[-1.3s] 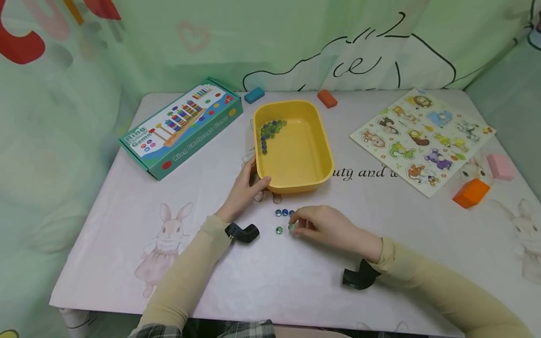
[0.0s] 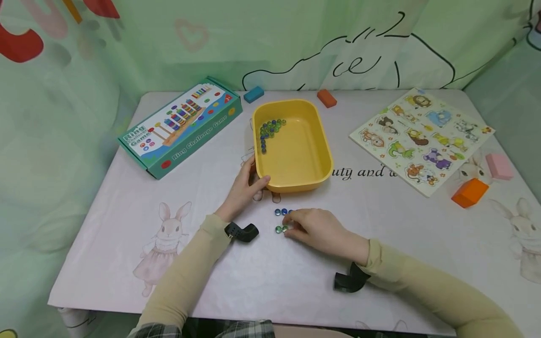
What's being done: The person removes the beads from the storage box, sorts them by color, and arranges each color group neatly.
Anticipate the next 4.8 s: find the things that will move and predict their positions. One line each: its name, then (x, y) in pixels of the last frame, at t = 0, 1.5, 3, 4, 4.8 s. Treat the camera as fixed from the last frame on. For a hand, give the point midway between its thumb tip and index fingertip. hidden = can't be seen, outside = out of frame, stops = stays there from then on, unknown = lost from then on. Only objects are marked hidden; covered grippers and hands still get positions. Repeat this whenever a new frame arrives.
blue glass bead: hidden hidden (298, 158) (308, 214) (304, 212)
right hand: (296, 229) (279, 150) (310, 159) (319, 215) (317, 212)

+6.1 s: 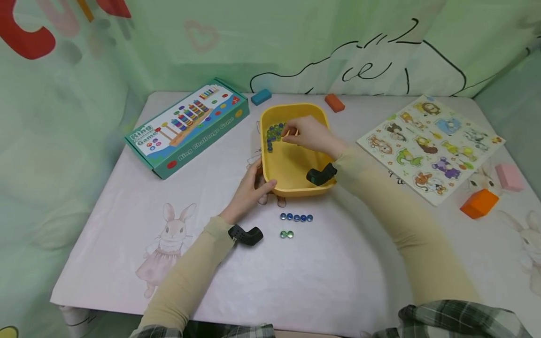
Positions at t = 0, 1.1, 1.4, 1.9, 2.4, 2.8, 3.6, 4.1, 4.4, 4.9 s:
blue glass bead: hidden hidden (277, 152) (291, 158) (302, 173) (313, 200) (320, 217) stops
right hand: (295, 140) (284, 154) (289, 155) (304, 160) (315, 175) (327, 202) (332, 220) (329, 219) (329, 218) (317, 202)

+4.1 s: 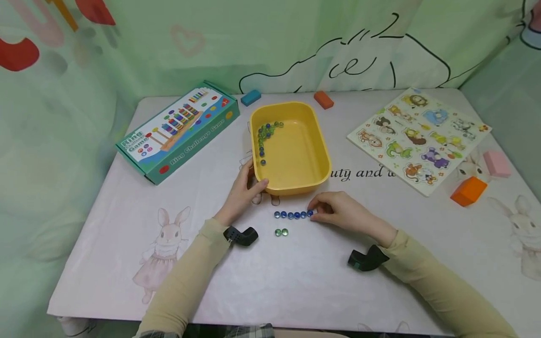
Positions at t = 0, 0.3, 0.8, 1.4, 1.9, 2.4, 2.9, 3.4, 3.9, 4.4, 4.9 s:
blue glass bead: (263, 162) (263, 162) (263, 162) (263, 162) (263, 162) (259, 161) (260, 163) (269, 157) (291, 167) (317, 203) (320, 210)
right hand: (322, 215) (321, 213) (307, 198) (283, 152) (276, 155) (274, 160) (274, 162) (284, 157) (305, 169) (330, 204) (332, 211)

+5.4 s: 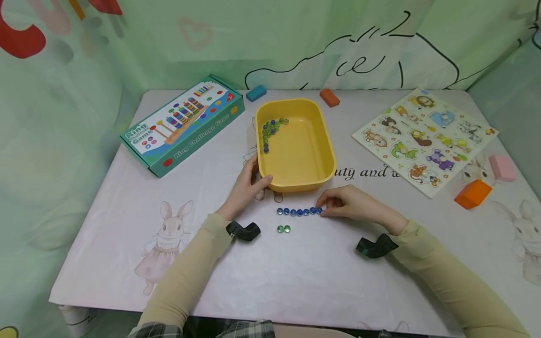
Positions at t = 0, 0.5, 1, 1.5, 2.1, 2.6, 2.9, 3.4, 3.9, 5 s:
blue glass bead: (266, 150) (266, 150) (266, 150) (266, 150) (266, 150) (266, 150) (266, 152) (272, 153) (285, 158) (327, 205)
right hand: (331, 211) (334, 211) (323, 206) (298, 164) (286, 150) (280, 150) (278, 153) (285, 154) (299, 160) (341, 207)

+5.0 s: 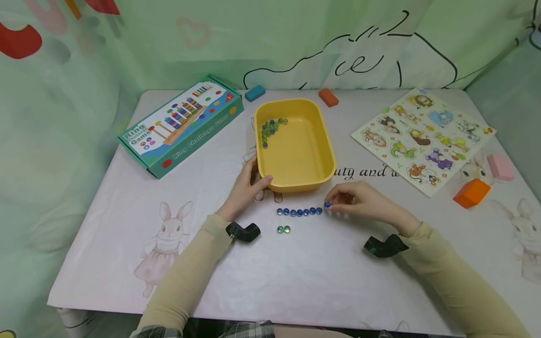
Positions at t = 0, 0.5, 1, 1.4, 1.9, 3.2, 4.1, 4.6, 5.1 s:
blue glass bead: (265, 145) (265, 145) (265, 145) (265, 145) (265, 145) (265, 145) (268, 153) (287, 162) (302, 173)
right hand: (341, 207) (338, 211) (338, 210) (343, 191) (315, 163) (277, 146) (280, 157) (300, 164) (315, 174)

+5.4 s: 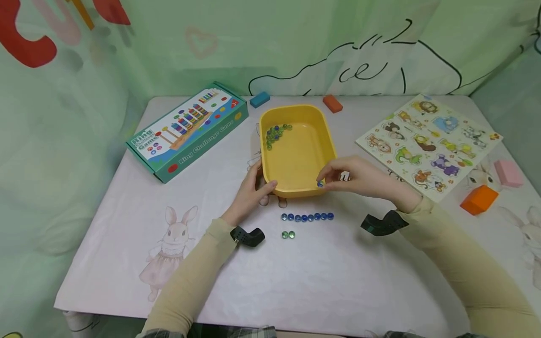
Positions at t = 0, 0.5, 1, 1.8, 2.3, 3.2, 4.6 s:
blue glass bead: (320, 184) (341, 201) (339, 216) stops
right hand: (333, 186) (354, 204) (351, 217) (349, 215) (345, 197) (300, 159) (285, 155)

